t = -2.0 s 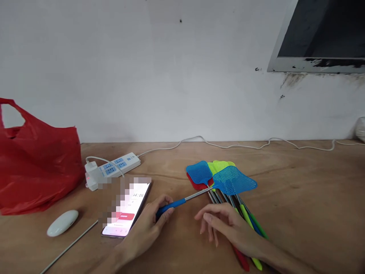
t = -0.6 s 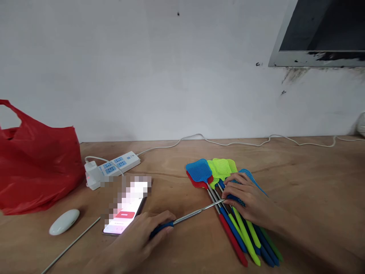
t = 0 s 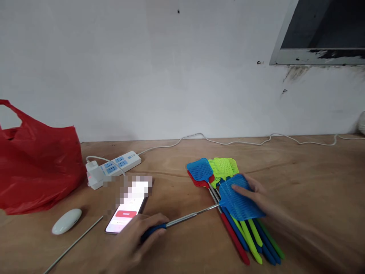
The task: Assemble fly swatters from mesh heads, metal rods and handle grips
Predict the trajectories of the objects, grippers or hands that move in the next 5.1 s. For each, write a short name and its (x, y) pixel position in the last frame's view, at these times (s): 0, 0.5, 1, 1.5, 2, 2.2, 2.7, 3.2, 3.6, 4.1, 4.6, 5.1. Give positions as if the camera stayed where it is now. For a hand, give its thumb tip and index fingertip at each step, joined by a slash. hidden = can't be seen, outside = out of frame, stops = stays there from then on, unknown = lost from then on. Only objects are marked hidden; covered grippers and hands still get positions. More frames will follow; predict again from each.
blue mesh swatter head: (240, 198) (230, 197) (205, 174) (210, 177) (189, 174) (190, 175) (185, 179) stops
telescopic metal rod: (193, 215) (193, 216) (197, 200) (200, 201) (202, 197) (204, 201) (201, 204) stops
blue handle grip: (153, 230) (166, 230) (185, 238) (186, 238) (225, 236) (227, 240) (225, 238) stops
green mesh swatter head: hidden (233, 175) (233, 175) (233, 175) (233, 175) (233, 175) (233, 175) (230, 171) (233, 151) hidden (228, 170) (218, 182)
telescopic metal rod: hidden hidden hidden (243, 200) (243, 200) (243, 200) (240, 197) (238, 194) (242, 178) (222, 186) (202, 194) (195, 192)
green handle grip: (273, 241) (273, 241) (273, 241) (273, 241) (273, 241) (273, 241) (273, 241) (268, 237) (251, 219) (207, 216) (183, 215) (174, 210)
left hand: (167, 230)/(171, 227) (179, 228)/(176, 239) (190, 218)/(188, 214) (172, 206)/(173, 217) (173, 207)/(171, 216) (173, 208)/(172, 216) (174, 209)/(171, 218) (175, 208)/(172, 217) (175, 210)/(172, 217) (176, 207)/(175, 216) (187, 218)/(182, 220) (177, 209)/(173, 218)
right hand: (229, 186)/(229, 179) (227, 180)/(224, 175) (230, 168)/(225, 170) (201, 217)/(193, 211) (207, 208)/(207, 209) (209, 207)/(202, 201) (239, 188)/(232, 179) (239, 192)/(230, 183) (239, 177)/(236, 170) (225, 177)/(223, 177) (215, 202)/(205, 189) (226, 176)/(225, 166)

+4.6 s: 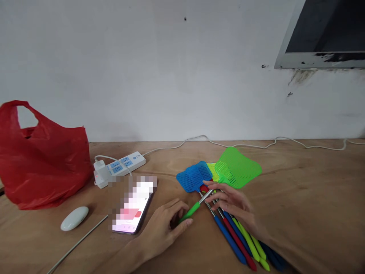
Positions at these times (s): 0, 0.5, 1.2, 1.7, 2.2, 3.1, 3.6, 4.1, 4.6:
green mesh swatter head: (238, 168) (229, 180) (221, 192) (233, 203) (254, 198) (255, 202) (236, 216) (229, 177) (184, 154)
telescopic metal rod: (208, 195) (200, 193) (195, 208) (198, 217) (199, 216) (190, 214) (189, 227) (191, 200) (180, 186)
green handle grip: (189, 214) (180, 208) (178, 219) (178, 225) (156, 226) (143, 225) (166, 232) (165, 215) (178, 230)
left hand: (191, 219)/(187, 220) (182, 210)/(177, 218) (185, 216)/(185, 217) (185, 225)/(186, 226) (164, 226)/(165, 230) (154, 223)/(156, 227) (180, 232)/(176, 240) (181, 209)/(179, 217) (185, 198)/(185, 200)
right hand: (220, 203)/(210, 189) (231, 178)/(230, 168) (221, 193)/(216, 174) (223, 223)/(208, 205) (241, 211)/(230, 203) (241, 189)/(238, 192) (218, 208)/(214, 203) (234, 191)/(225, 203) (197, 232)/(197, 237)

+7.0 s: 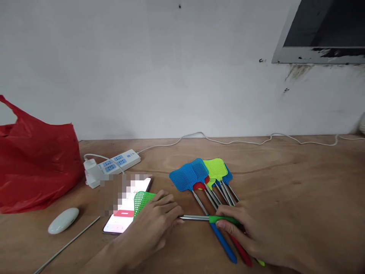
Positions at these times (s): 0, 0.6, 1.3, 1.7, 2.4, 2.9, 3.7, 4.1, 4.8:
green mesh swatter head: (145, 205) (183, 192) (170, 188) (168, 186) (162, 188) stops
telescopic metal rod: (194, 218) (213, 212) (218, 212) (223, 194) (220, 184) (213, 190) (219, 190) (215, 194) (204, 214)
green handle grip: (224, 221) (236, 226) (238, 229) (254, 241) (199, 207) (188, 211) (153, 205) (147, 202) (144, 205)
left hand: (179, 215)/(179, 229) (175, 195)/(176, 192) (160, 182)/(162, 176) (168, 196)/(173, 183) (173, 203)/(176, 194) (188, 218)/(182, 225) (148, 216)/(150, 206) (154, 214)/(158, 214) (167, 207)/(171, 193)
right hand: (215, 223)/(222, 231) (213, 219)/(213, 229) (217, 214)/(220, 232) (214, 182)/(215, 201) (221, 176)/(217, 186) (213, 191)/(209, 193) (226, 176)/(223, 183) (222, 178)/(218, 184) (204, 199)/(199, 185)

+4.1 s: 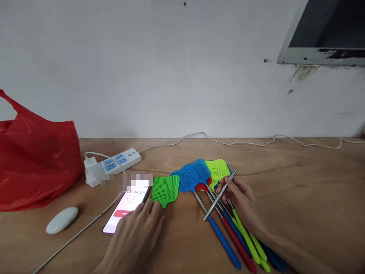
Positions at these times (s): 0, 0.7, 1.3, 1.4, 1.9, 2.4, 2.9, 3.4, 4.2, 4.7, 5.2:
blue mesh swatter head: (185, 179) (185, 179) (185, 179) (185, 179) (185, 179) (185, 179) (196, 168) (204, 152) (194, 184) (182, 216) (170, 192)
telescopic metal rod: (201, 203) (201, 203) (201, 203) (201, 203) (201, 203) (201, 203) (213, 197) (216, 185) (232, 219) (235, 242) (207, 215)
blue handle grip: (224, 242) (224, 242) (224, 242) (224, 242) (224, 242) (224, 242) (241, 248) (236, 236) hidden hidden (262, 253)
telescopic metal rod: (220, 196) (208, 217) (168, 232) (168, 232) (175, 241) stops
green handle grip: (148, 202) (146, 213) (142, 227) stops
left hand: (155, 215)/(159, 214) (169, 208)/(172, 193) (178, 218)/(182, 211) (178, 218)/(182, 211) (182, 221)/(184, 201) (181, 218)/(187, 204) (185, 214)/(186, 202) (185, 215)/(184, 200) (169, 201)/(170, 180) (166, 204)/(174, 205) (162, 183)/(159, 192)
right hand: (226, 179)/(221, 185) (207, 201)/(202, 186) (214, 202)/(208, 208) (214, 203)/(208, 208) (213, 218)/(205, 210) (212, 216)/(203, 209) (219, 209)/(211, 205) (216, 195)/(216, 179) (219, 202)/(217, 216) (216, 223)/(227, 251) (214, 218)/(209, 228)

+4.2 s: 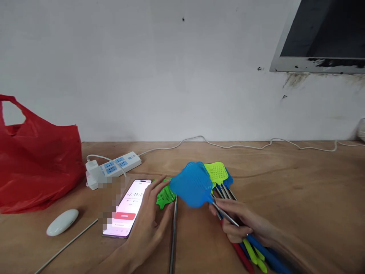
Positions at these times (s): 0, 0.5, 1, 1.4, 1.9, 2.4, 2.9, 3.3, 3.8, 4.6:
blue mesh swatter head: (192, 185) (181, 216) (168, 193) (168, 194) (166, 192) (172, 193) (172, 193) (173, 197) (161, 188) (168, 190)
telescopic metal rod: (226, 216) (228, 236) (203, 213) (204, 209) (209, 217) (208, 215) (208, 212) (208, 217) (211, 210) (201, 222)
blue handle grip: (265, 253) (275, 259) (247, 239) (243, 230) (252, 237) (251, 239) (246, 233) (245, 232) (247, 232) (244, 236)
left hand: (168, 203)/(169, 182) (165, 205)/(172, 206) (161, 184)/(158, 193) (160, 181)/(156, 187) (162, 182)/(163, 185) (166, 181)/(165, 190) (166, 184)/(164, 191) (167, 186)/(164, 195) (159, 171)/(155, 182) (194, 217)/(195, 233)
right hand: (216, 202)/(214, 217) (213, 222)/(224, 250) (211, 218)/(206, 229) (215, 212)/(214, 227) (222, 225)/(226, 238) (218, 221)/(217, 235) (217, 220)/(218, 236) (216, 226)/(218, 240) (220, 219)/(224, 237) (214, 233)/(211, 240)

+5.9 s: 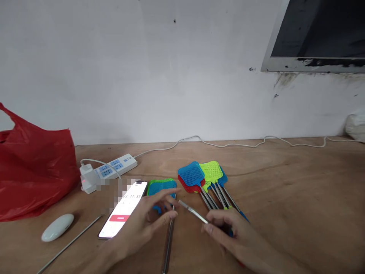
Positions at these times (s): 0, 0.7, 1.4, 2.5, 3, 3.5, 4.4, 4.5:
telescopic metal rod: (194, 212) (220, 193) (218, 194) (233, 217) (236, 228) (212, 221) (172, 233) (171, 234)
blue handle grip: (227, 231) (187, 216) (155, 220) (145, 208) stops
telescopic metal rod: (169, 237) (169, 237) (169, 237) (169, 237) (169, 237) (169, 237) (169, 237) (163, 234)
left hand: (178, 211)/(183, 192) (182, 228)/(183, 232) (155, 222)/(157, 224) (180, 225)/(180, 205) (179, 222)/(183, 203) (179, 218)/(177, 199) (161, 226)/(185, 211) (160, 228)/(186, 215)
right hand: (202, 224)/(206, 239) (218, 189)/(209, 197) (223, 178)/(218, 189) (214, 186)/(210, 177) (214, 190)/(214, 186) (202, 203)/(198, 184) (212, 204)/(206, 200) (213, 205)/(207, 199)

